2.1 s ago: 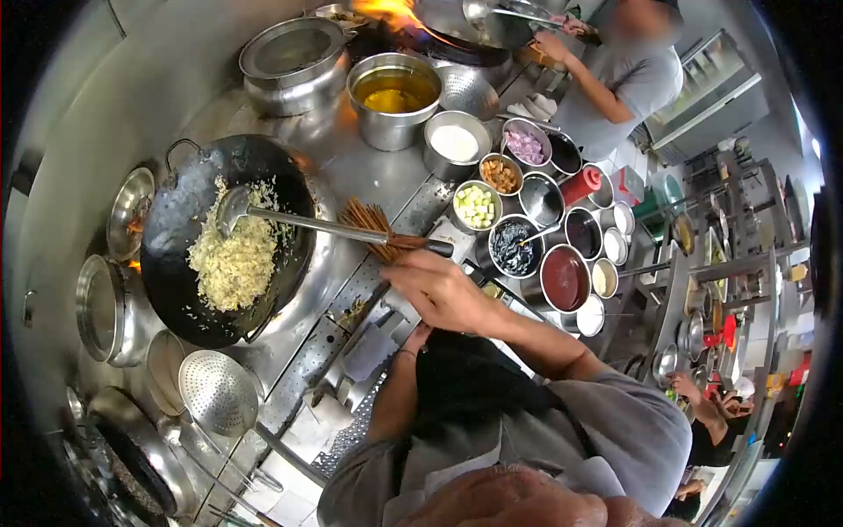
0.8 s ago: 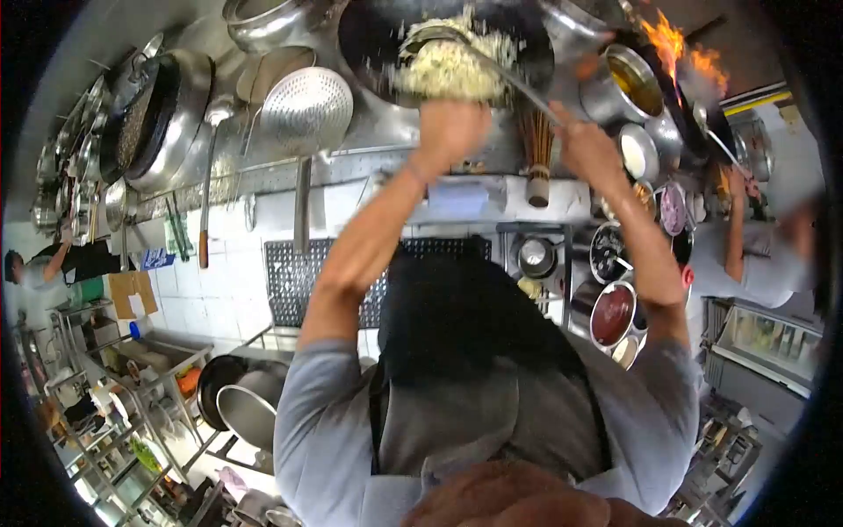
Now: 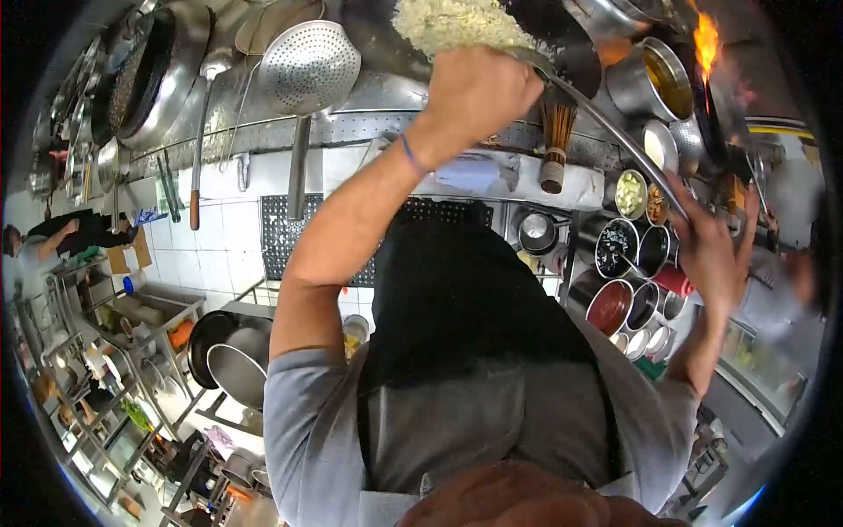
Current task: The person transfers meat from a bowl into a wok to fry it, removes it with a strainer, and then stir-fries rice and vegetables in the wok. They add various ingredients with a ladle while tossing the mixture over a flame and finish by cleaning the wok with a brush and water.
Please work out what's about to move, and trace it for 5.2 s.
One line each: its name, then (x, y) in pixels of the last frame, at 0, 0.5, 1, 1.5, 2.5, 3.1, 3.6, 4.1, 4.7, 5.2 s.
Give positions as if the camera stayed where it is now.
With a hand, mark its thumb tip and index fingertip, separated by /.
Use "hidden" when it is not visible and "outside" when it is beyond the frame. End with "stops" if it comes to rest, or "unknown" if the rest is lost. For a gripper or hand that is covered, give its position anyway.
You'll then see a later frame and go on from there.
black wok: (474, 29) (464, 15) (463, 11) outside outside outside outside (470, 1) (511, 1) (499, 50)
long steel ladle with wooden handle: (599, 121) (580, 96) (549, 76) (544, 68) (524, 52) (551, 37) (533, 59) (541, 45) (565, 69) (525, 141)
white cloth: hidden hidden hidden hidden (341, 147) (443, 53) (447, 56) (457, 113) (475, 123) (409, 146)
left hand: (535, 77)/(509, 89) (509, 64)/(488, 74) (495, 59)/(475, 71) (475, 59)/(462, 47) (328, 128)/(358, 114) (449, 31)/(456, 45) (455, 44)/(458, 48) (458, 81)/(463, 87) (483, 111)/(484, 114) (423, 133)/(427, 142)
right hand: (672, 205)/(665, 163) (638, 170)/(632, 132) (611, 151)/(605, 117) (541, 119)/(551, 105) (531, 90)/(533, 78) (600, 111)/(593, 74) (576, 139)/(575, 103) (580, 126)/(582, 93) (560, 86)/(556, 90) (532, 163)/(535, 177)

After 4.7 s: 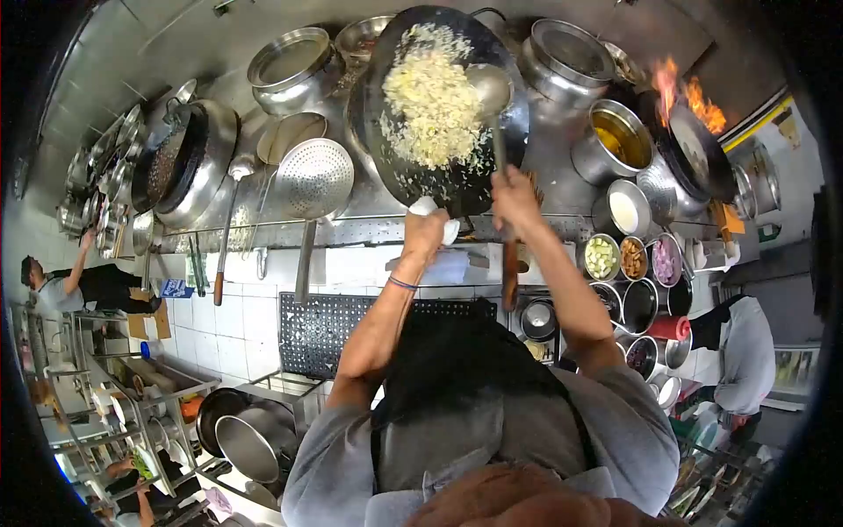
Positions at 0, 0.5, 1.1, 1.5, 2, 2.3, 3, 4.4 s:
black wok: (445, 112) (443, 155) (491, 216) (451, 165) (458, 151) (467, 171) (508, 103) (440, 141)
long steel ladle with wooden handle: (499, 158) (461, 225) (393, 282) (331, 173) (303, 415) (386, 451) (330, 214) (279, 176)
white cloth: (435, 219) (385, 243) (364, 210) (381, 147) (387, 128) (393, 131) (444, 122) (397, 97)
left hand: (440, 208)/(442, 210) (396, 231)/(399, 239) (375, 215)/(375, 220) (384, 158)/(381, 157) (391, 137)/(386, 135) (398, 143)/(390, 145) (465, 127)/(447, 123) (397, 109)/(392, 106)
right hand: (496, 174)/(496, 179) (469, 242)/(472, 253) (385, 273)/(386, 278) (328, 170)/(319, 178) (311, 396)/(302, 398) (356, 427)/(371, 459) (293, 180)/(311, 212) (263, 174)/(286, 177)

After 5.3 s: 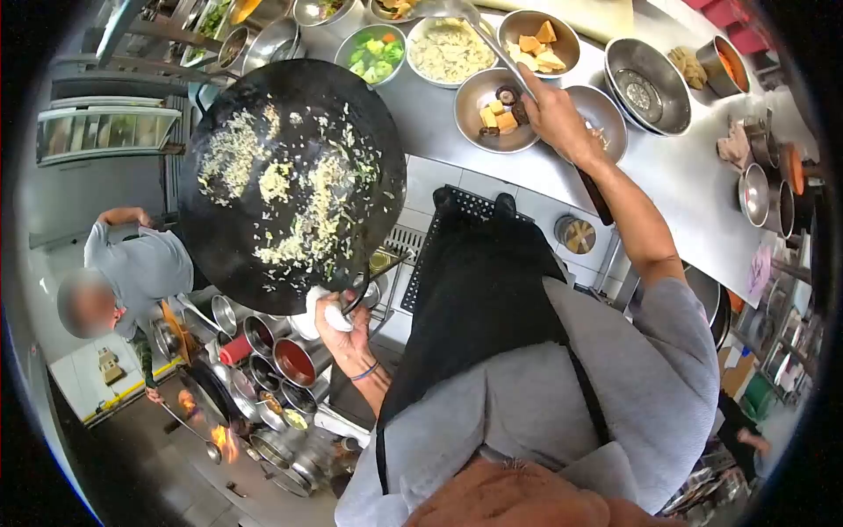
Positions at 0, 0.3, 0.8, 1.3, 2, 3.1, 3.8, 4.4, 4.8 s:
black wok: (292, 184) (293, 174) (315, 90) (323, 77) (311, 81) (285, 83) (344, 272) (315, 305) (334, 365)
long steel ladle with wooden handle: (514, 72) (421, 149) (361, 119) (364, 138) (453, 180) (476, 209) (387, 325) (363, 254) (351, 223)
white cloth: (327, 311) (333, 293) (319, 198) (301, 183) (310, 176) (313, 170) (381, 382) (390, 374) (393, 351)
left hand: (327, 294)/(331, 297) (326, 269)/(332, 270) (323, 188)/(325, 191) (309, 174)/(307, 177) (314, 166)/(315, 169) (313, 162)/(309, 158) (377, 367)/(380, 369) (383, 367)/(389, 363) (384, 352)/(387, 350)
right hand: (526, 97)/(520, 66) (442, 175)/(435, 143) (406, 158)/(386, 127) (409, 164)/(376, 138) (472, 208)/(456, 179) (492, 242)/(492, 215) (433, 327)/(436, 320) (414, 259)/(419, 263) (381, 218)/(381, 220)

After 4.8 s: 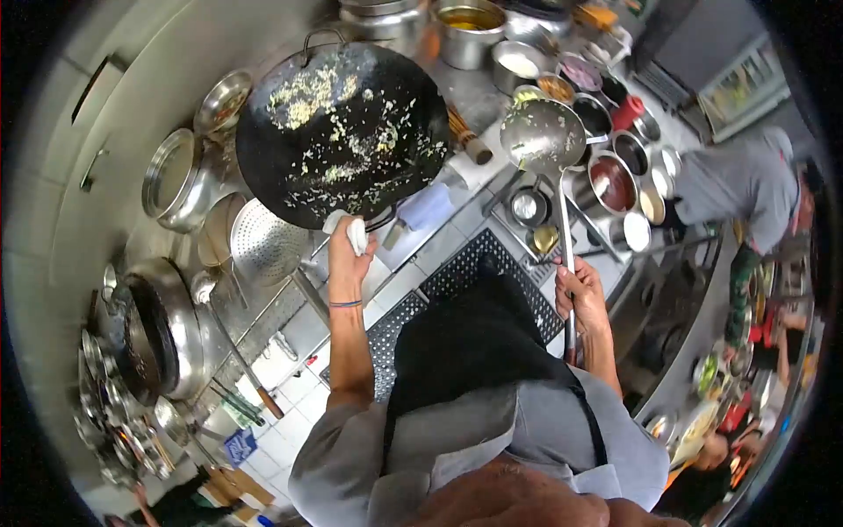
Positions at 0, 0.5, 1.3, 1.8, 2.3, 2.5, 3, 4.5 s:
black wok: (342, 136) (325, 117) (332, 123) (332, 124) (339, 126) stops
long steel ladle with wooden handle: (562, 217) outside outside (366, 24) outside outside outside outside
white cloth: (350, 231) (349, 151) (364, 157) (361, 154) (354, 190) (358, 236) (367, 250) (383, 249)
left hand: (351, 216)/(354, 222) (340, 146)/(348, 143) (355, 149)/(362, 148) (351, 145)/(360, 144) (349, 173)/(355, 175) (366, 223)/(363, 225) (380, 244)/(359, 245) (354, 187)/(346, 180)
right hand: (562, 265)/(555, 263) (449, 26)/(441, 27) outside outside/(409, 2) (418, 14)/(415, 10) (412, 7)/(413, 7) outside outside

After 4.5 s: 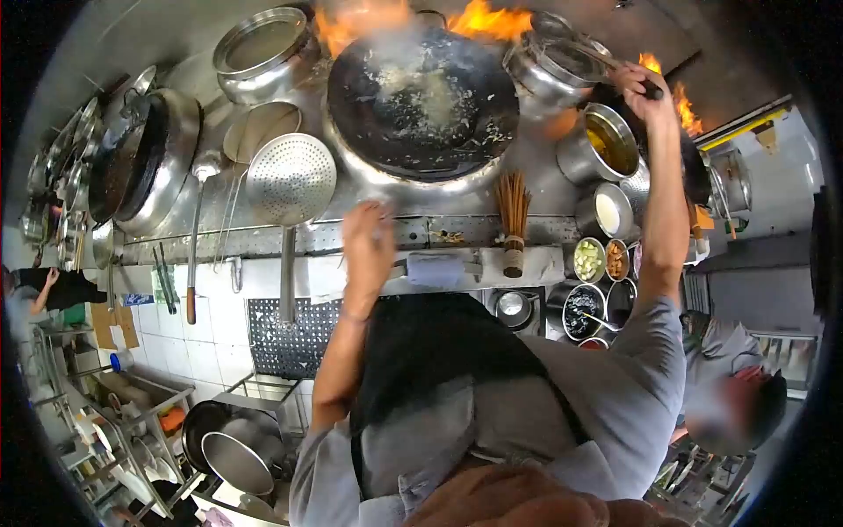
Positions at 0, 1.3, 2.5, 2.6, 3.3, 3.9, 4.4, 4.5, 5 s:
long steel ladle with wooden handle: (593, 55) (408, 158) (399, 168) (398, 165) (359, 162) (353, 163) (359, 162) (359, 160) (366, 161)
bamboo wok brush: (514, 224) (528, 110) (446, 108) (439, 102) (470, 63) (406, 93) (474, 77) (463, 84) (523, 110)
left hand: (387, 221)/(386, 209) (393, 168)/(405, 178) (383, 178)/(395, 185) (382, 177)/(393, 184) (315, 221)/(311, 203) (296, 207)/(299, 186) (307, 220)/(308, 200) (309, 218)/(311, 202) (334, 232)/(344, 219)
right hand: (630, 66)/(623, 65) (524, 151)/(520, 142) (477, 133)/(469, 109) (476, 138)/(466, 115) (498, 109)/(499, 85) (462, 120)/(450, 90) (503, 114)/(507, 88) (499, 124)/(504, 100) (539, 146)/(546, 120)

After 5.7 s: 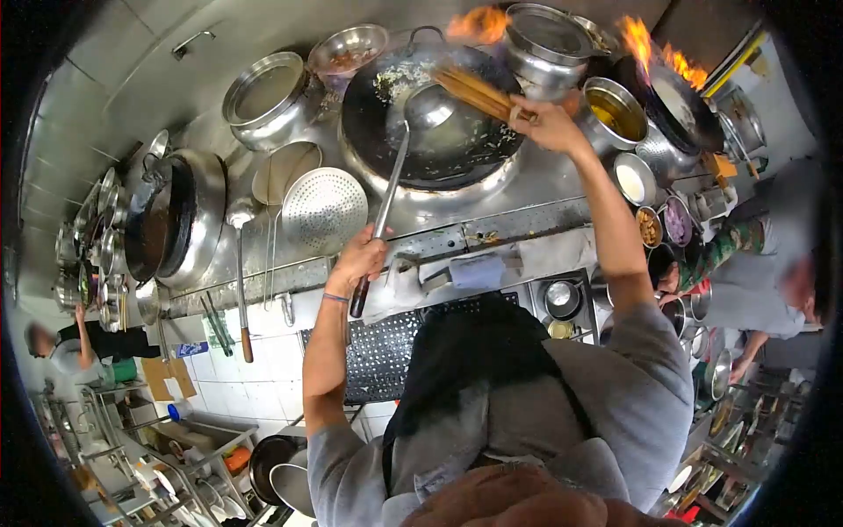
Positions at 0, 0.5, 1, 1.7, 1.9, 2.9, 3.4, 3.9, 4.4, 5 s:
long steel ladle with wooden handle: (394, 182) (400, 174) (460, 156) (573, 207) (566, 209) stops
bamboo wok brush: (482, 96) (480, 95) (593, 140) (536, 124) (451, 140) (377, 118) (433, 158) (482, 133) (528, 77) (467, 133)
left hand: (383, 249)/(390, 237) (398, 215)/(402, 210) (463, 212)/(456, 192) (575, 242)/(570, 228) (547, 254)/(544, 235) (354, 295)/(355, 282) (333, 285)/(336, 272) (325, 286)/(327, 274) (316, 280)/(319, 272) (326, 282)/(328, 273)
right hand: (520, 122)/(522, 101) (502, 129)/(514, 107) (582, 173)/(579, 167) (571, 169)/(566, 152) (508, 153)/(499, 129) (403, 135)/(410, 129) (457, 157)/(461, 144) (501, 127)/(507, 108) (542, 101)/(548, 87) (500, 136)/(496, 119)

